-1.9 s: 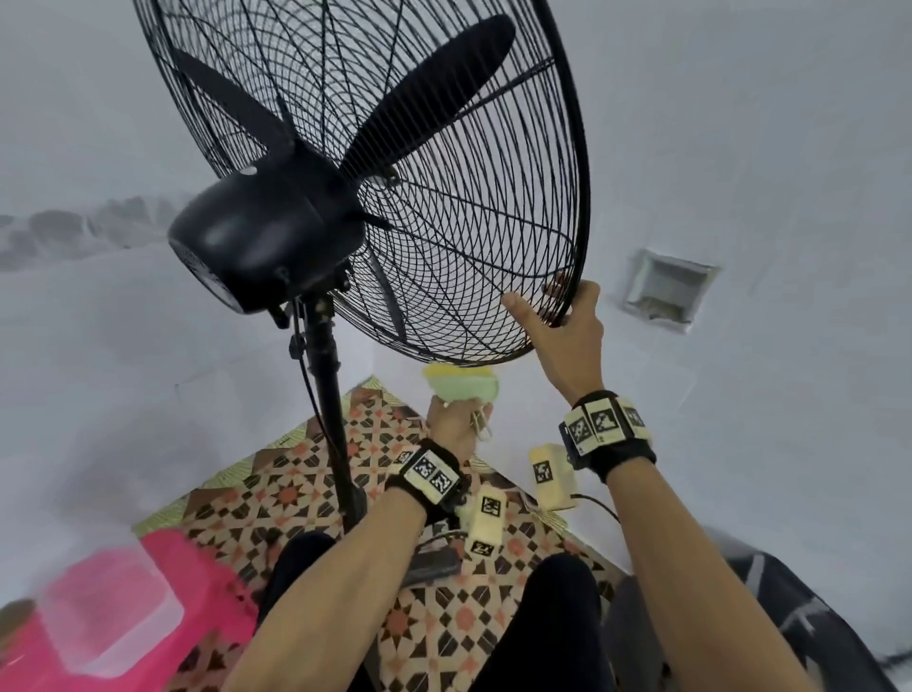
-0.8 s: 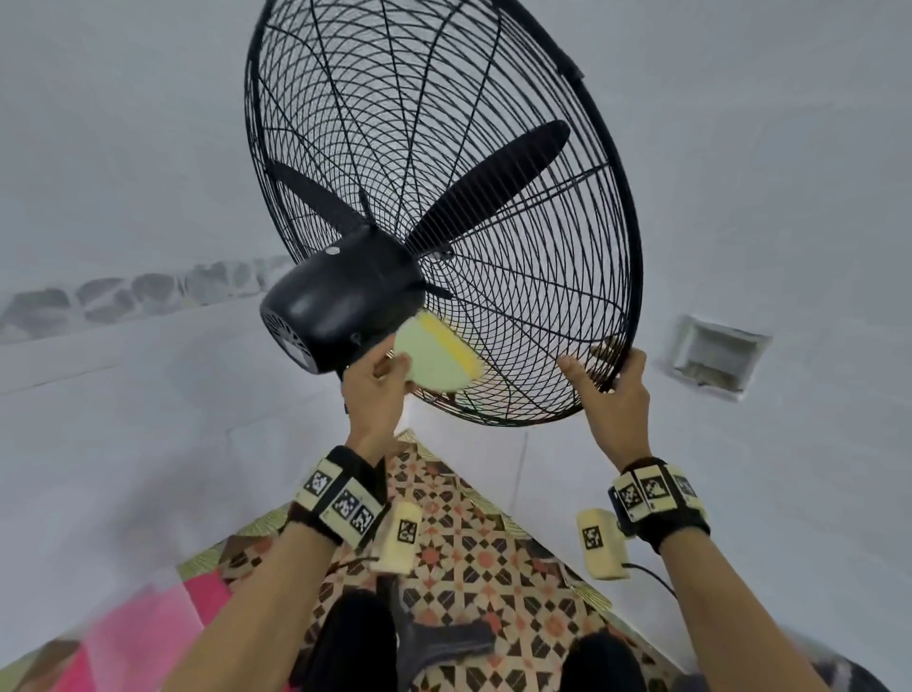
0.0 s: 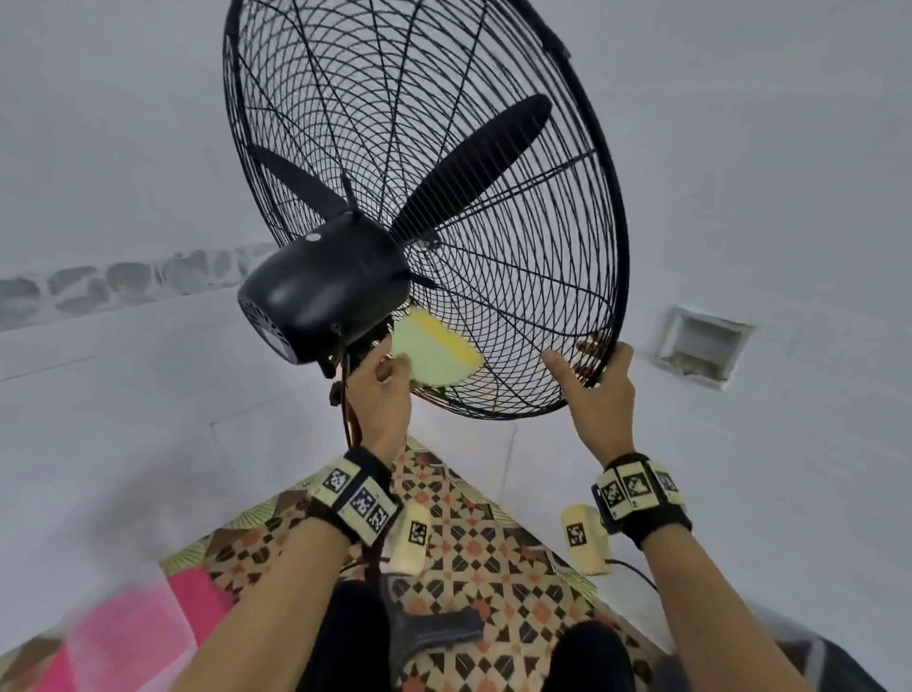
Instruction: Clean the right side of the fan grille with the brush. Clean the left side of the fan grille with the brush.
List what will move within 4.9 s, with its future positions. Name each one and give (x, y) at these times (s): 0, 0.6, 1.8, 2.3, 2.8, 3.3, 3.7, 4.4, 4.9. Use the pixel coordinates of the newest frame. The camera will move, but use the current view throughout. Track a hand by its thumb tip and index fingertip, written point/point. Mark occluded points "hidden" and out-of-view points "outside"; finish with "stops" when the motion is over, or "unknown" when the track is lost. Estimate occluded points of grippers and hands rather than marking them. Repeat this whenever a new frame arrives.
green brush with yellow bristles: (432, 350) (457, 379) (485, 419) (483, 411) (509, 428) (506, 408) (561, 425) (559, 400) (566, 387)
left hand: (399, 360)/(388, 339) (421, 386)/(410, 361) (448, 427)/(435, 401) (456, 427)/(440, 403) (480, 438)/(465, 416) (473, 410)/(464, 378) (525, 349)/(543, 318) (535, 277)/(625, 219) (540, 279)/(625, 226)
right hand: (550, 353)/(590, 345) (549, 357)/(592, 349) (545, 359)/(591, 351) (545, 363)/(591, 354) (546, 363)/(591, 356) (507, 460)/(548, 397) (564, 439)/(577, 443) (580, 416)/(600, 410) (585, 409)/(601, 404)

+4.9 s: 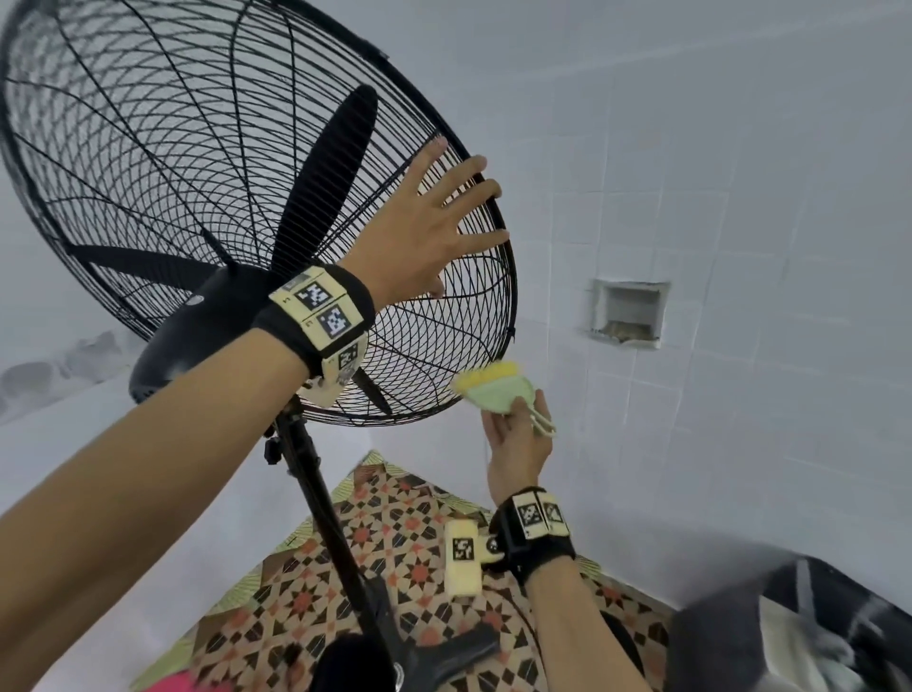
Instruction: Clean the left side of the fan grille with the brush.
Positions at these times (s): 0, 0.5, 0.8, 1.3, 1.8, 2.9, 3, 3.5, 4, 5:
green brush with yellow bristles: (497, 388) (477, 401) (485, 401) (477, 360) (432, 311) (354, 321) (351, 333) (353, 308) (373, 339) (396, 316)
black pedestal fan: (271, 275) (268, 276) (263, 273) (266, 266) (239, 267) (245, 263) stops
left hand: (438, 290)/(502, 222) (438, 284)/(500, 217) (420, 272)/(481, 195) (287, 212)/(348, 132) (274, 206)/(338, 140) (320, 217)/(333, 152) (317, 215)/(331, 152) (312, 204)/(339, 158) (318, 208)/(341, 156) (315, 210)/(336, 161)
right hand: (519, 406)/(535, 396) (509, 415)/(520, 399) (508, 414)/(530, 401) (483, 369)/(518, 362) (444, 331)/(461, 319) (354, 350)/(340, 343) (348, 354)/(334, 350) (351, 335)/(336, 329) (370, 355)/(353, 350) (395, 338)/(379, 333)

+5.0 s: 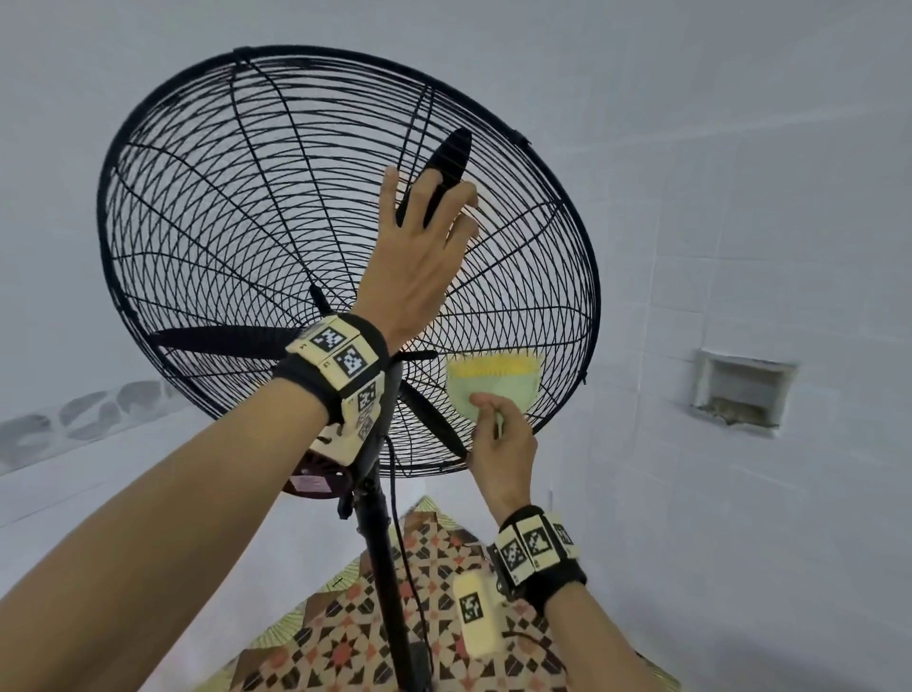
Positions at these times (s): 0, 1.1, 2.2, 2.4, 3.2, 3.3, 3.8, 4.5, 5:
green brush with yellow bristles: (493, 382) (538, 373) (543, 425) (565, 388) (581, 401) (571, 421) (583, 425) (608, 396) (581, 443)
left hand: (427, 272)/(455, 227) (520, 295)/(582, 266) (540, 289)/(586, 287) (543, 293)/(583, 292) (541, 292)/(584, 291) (540, 293)/(583, 289) (537, 307)/(590, 288) (546, 329)/(583, 287) (544, 320)/(581, 280)
right hand: (490, 407)/(473, 400) (546, 398)/(568, 364) (544, 439)/(535, 424) (573, 407)/(576, 395) (591, 421)/(594, 410) (579, 436)/(580, 426) (569, 433)/(589, 420) (634, 411)/(671, 405) (604, 437)/(609, 431)

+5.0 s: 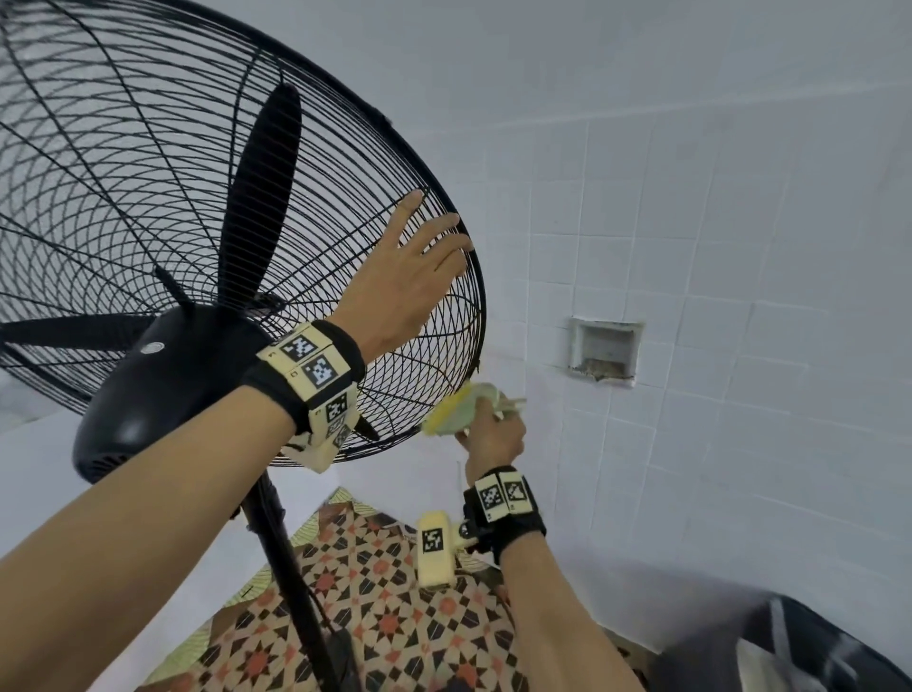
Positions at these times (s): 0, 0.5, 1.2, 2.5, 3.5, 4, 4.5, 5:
green brush with yellow bristles: (465, 408) (481, 379) (499, 333) (502, 331) (469, 323) (465, 318) (440, 326) (432, 320)
black pedestal fan: (218, 308) (216, 307) (215, 307) (218, 306) (210, 312) (206, 301) stops
left hand: (417, 293)/(447, 253) (416, 294)/(451, 254) (414, 292)/(442, 250) (421, 306)/(450, 252) (313, 261)/(388, 207) (269, 226)/(342, 162) (266, 230)/(332, 173) (274, 241)/(329, 171)
right hand: (484, 400)/(489, 394) (511, 364)/(510, 356) (513, 343)/(532, 314) (525, 335)/(546, 319) (493, 341)/(515, 324) (481, 340)/(509, 319) (462, 349)/(494, 325) (444, 346)/(479, 327)

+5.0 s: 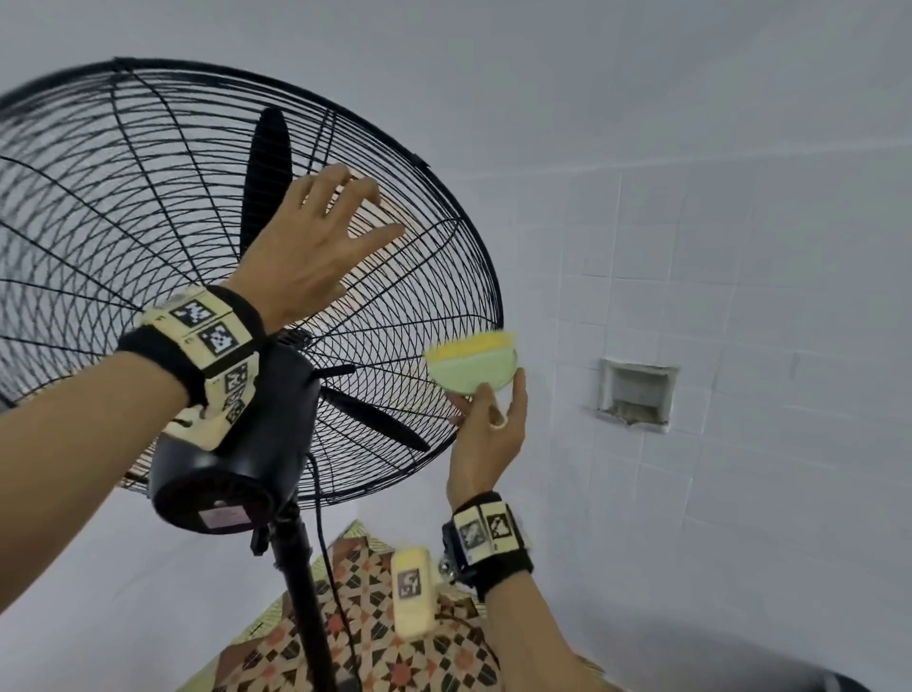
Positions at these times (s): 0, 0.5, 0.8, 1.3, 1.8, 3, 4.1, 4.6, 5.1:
green brush with yellow bristles: (472, 364) (432, 383) (425, 387) (474, 383) (414, 387) (413, 393) (361, 384) (409, 382) (426, 391)
left hand: (325, 284)/(382, 220) (324, 270)/(384, 219) (324, 271)/(383, 222) (323, 271)/(382, 220) (325, 274)/(383, 221) (268, 299)/(296, 224) (266, 295)/(292, 228) (265, 292)/(293, 227) (262, 286)/(293, 228)
right hand: (483, 391)/(519, 372) (436, 402)/(440, 394) (439, 401)/(439, 396) (471, 398)/(475, 393) (426, 405)/(430, 398) (406, 408)/(417, 404) (369, 399)/(371, 403) (414, 395)/(420, 392) (421, 405)/(433, 400)

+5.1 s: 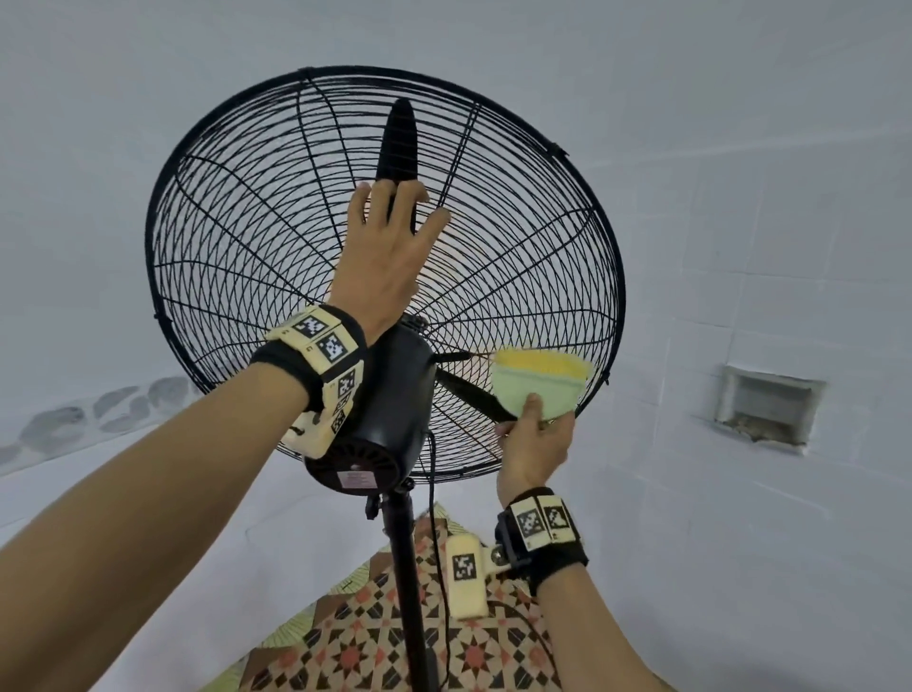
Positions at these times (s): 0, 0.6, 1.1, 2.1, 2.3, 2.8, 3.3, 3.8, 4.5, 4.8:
green brush with yellow bristles: (539, 382) (479, 379) (460, 342) (507, 380) (488, 332) (484, 333) (506, 343) (506, 303) (540, 350) (540, 351)
left hand: (396, 272)/(429, 217) (395, 268)/(429, 215) (393, 267)/(430, 215) (431, 264)/(432, 215) (437, 265)/(432, 216) (417, 248)/(428, 219) (445, 257)/(433, 220) (443, 261)/(433, 221) (435, 271)/(433, 223) (424, 264)/(434, 220)
right hand: (534, 396)/(544, 392) (494, 390)/(498, 387) (473, 365)/(474, 364) (519, 388)/(519, 394) (500, 351)/(500, 357) (496, 350)/(499, 348) (506, 364)/(518, 336) (486, 321)/(509, 326) (516, 358)/(527, 368) (512, 357)/(521, 367)

